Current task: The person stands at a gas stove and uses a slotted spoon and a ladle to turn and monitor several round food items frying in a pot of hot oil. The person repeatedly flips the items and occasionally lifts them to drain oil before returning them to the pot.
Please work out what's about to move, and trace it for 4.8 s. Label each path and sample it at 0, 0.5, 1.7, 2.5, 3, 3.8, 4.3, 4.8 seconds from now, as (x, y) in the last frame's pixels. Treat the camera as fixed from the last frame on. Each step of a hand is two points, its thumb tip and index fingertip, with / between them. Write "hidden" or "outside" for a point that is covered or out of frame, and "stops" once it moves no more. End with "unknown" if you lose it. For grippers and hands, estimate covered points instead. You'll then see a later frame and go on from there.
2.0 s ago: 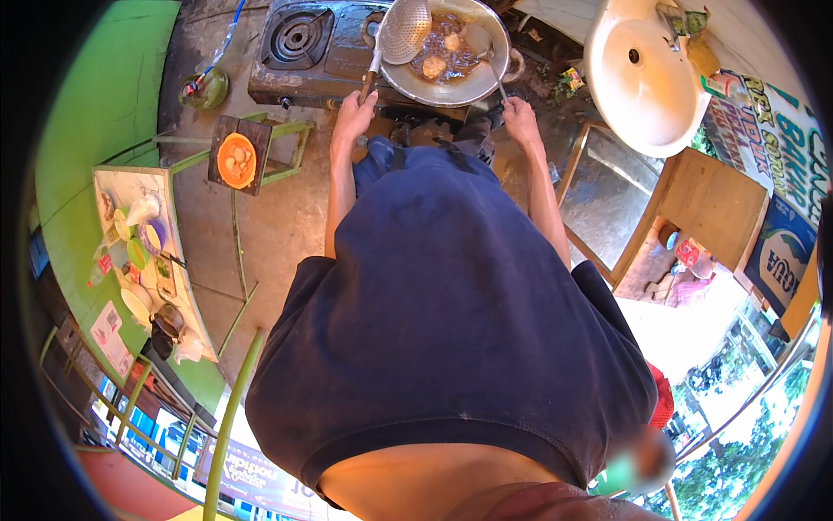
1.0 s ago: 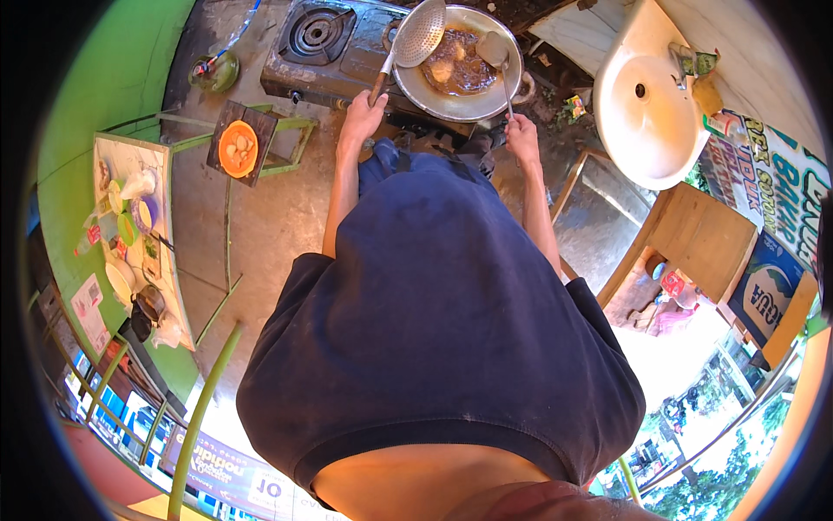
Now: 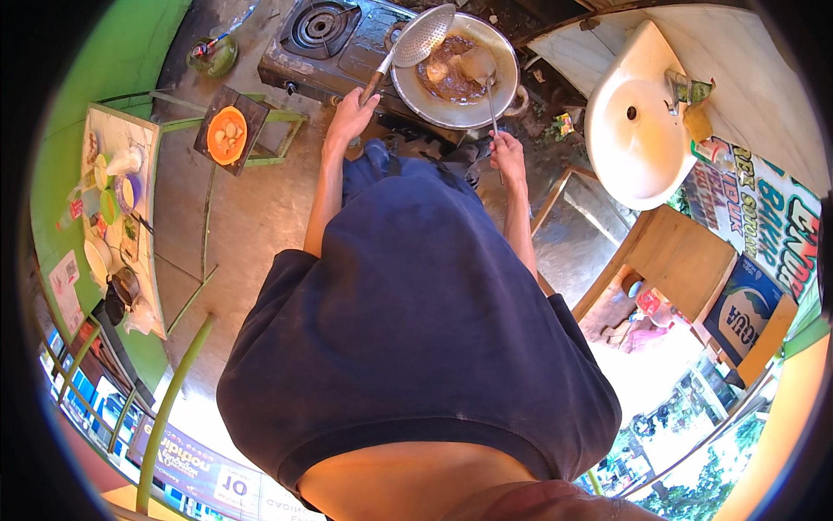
perforated metal skimmer: (423, 36) (425, 40) (419, 42) (413, 41) (404, 33) (404, 37) (422, 43) (421, 42)
long-handled metal ladle: (478, 64) (463, 70) (464, 78) (465, 82) (519, 64) (466, 69) (477, 70) (487, 73)
round golden fried piece: (457, 61) (460, 58) hidden hidden hidden (435, 66) (424, 60) (408, 52)
left hand: (378, 96)/(366, 98) (380, 99)/(370, 103) (375, 102)/(367, 112) (368, 101)/(362, 110) (355, 101)/(351, 109) (359, 104)/(354, 113) (372, 103)/(363, 109) (372, 102)/(363, 108)
right hand: (495, 136)/(489, 134) (482, 136)/(475, 137) (483, 145)/(477, 146) (481, 149)/(481, 145) (493, 140)/(490, 134) (480, 129)/(472, 128) (475, 145)/(469, 144) (486, 141)/(483, 142)

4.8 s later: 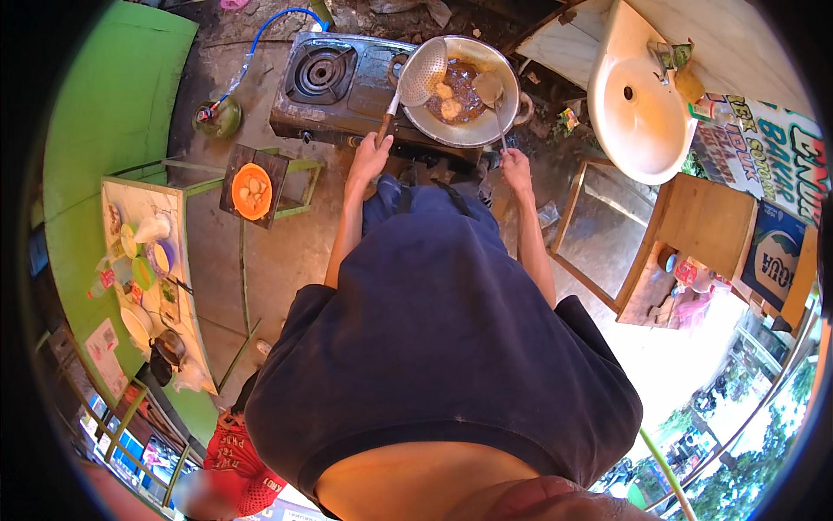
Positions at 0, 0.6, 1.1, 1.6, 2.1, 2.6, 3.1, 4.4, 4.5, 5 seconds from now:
long-handled metal ladle: (488, 87) (486, 87) (488, 90) (491, 91) (496, 83) (476, 93) (459, 93) (489, 78) (496, 73) (475, 78)

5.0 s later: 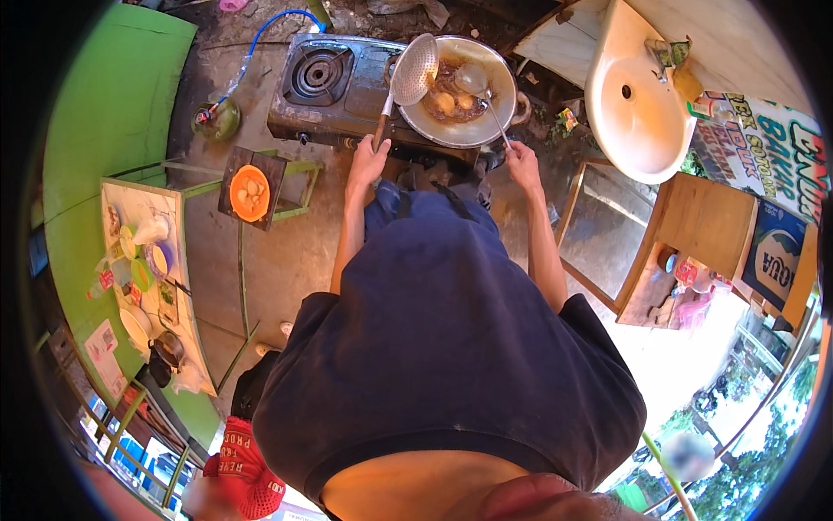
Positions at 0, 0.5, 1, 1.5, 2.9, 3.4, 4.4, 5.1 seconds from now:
long-handled metal ladle: (471, 78) (496, 81) (480, 79) (500, 92) (495, 83) (492, 79) (489, 62) (465, 63)
right hand: (507, 149)/(502, 146) (506, 149)/(504, 147) (506, 150)/(501, 147) (508, 165)/(505, 160) (502, 158)/(498, 151) (491, 157)/(494, 149) (500, 143)/(496, 146) (481, 120)/(481, 127)

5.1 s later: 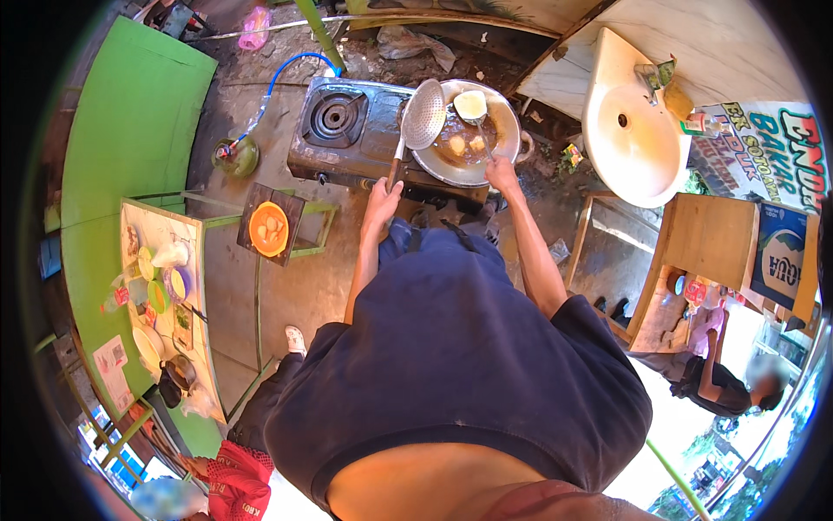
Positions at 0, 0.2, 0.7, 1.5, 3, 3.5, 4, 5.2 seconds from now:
long-handled metal ladle: (470, 106) (468, 106) (469, 68) (501, 65) (495, 124) (483, 126) (481, 128) (493, 123)
right hand: (487, 159)/(487, 166) (484, 161)/(483, 168) (481, 135)/(479, 140) (522, 153)/(521, 142) (510, 186)/(504, 186) (510, 189)/(504, 189) (508, 190)/(502, 189) (513, 186)/(508, 187)

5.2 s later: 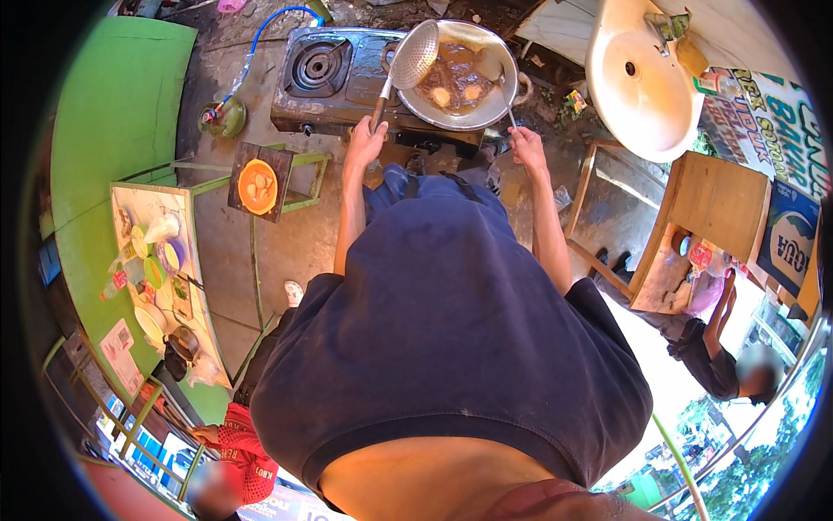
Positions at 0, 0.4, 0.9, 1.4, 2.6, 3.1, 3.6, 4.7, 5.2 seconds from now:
long-handled metal ladle: (489, 64) (489, 60) (490, 62) (470, 63) (481, 56) (482, 64) (489, 57) (492, 59) (480, 55)

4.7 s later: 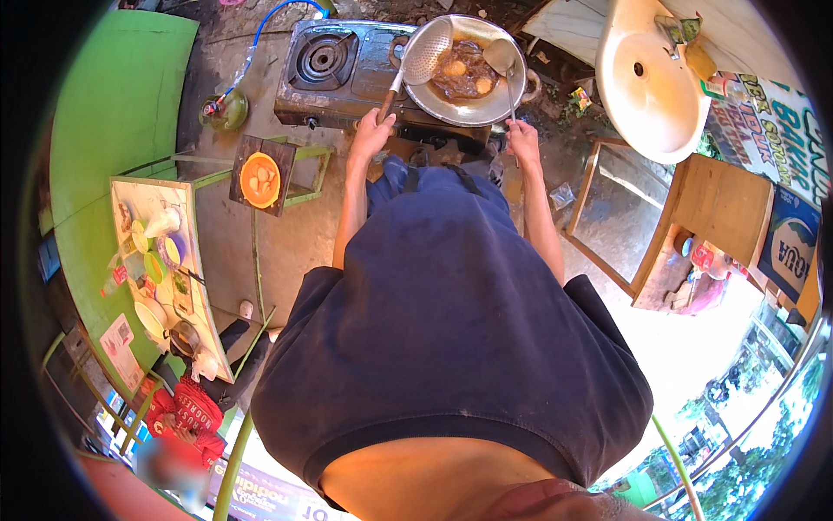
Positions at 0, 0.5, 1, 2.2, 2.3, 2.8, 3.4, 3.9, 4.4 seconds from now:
perforated metal skimmer: (427, 49) (419, 50) (416, 47) (417, 51) (414, 50) (420, 55) (411, 59) stops
long-handled metal ladle: (500, 55) (488, 51) (484, 53) (489, 60) (489, 58) (505, 59) (491, 60) (479, 57) (485, 71)
left hand: (392, 116)/(387, 119) (393, 119)/(387, 122) (393, 118)/(385, 119) (387, 127)/(378, 127) (386, 126)/(378, 128) (391, 129)/(384, 132) (387, 135)/(384, 140) stops
right hand: (508, 121)/(501, 122) (506, 121)/(500, 122) (505, 121)/(499, 124) (496, 138)/(490, 137) (496, 135)/(490, 133) (509, 134)/(502, 132) (501, 140)/(494, 139) (494, 136)/(486, 135) (501, 145)/(494, 143)

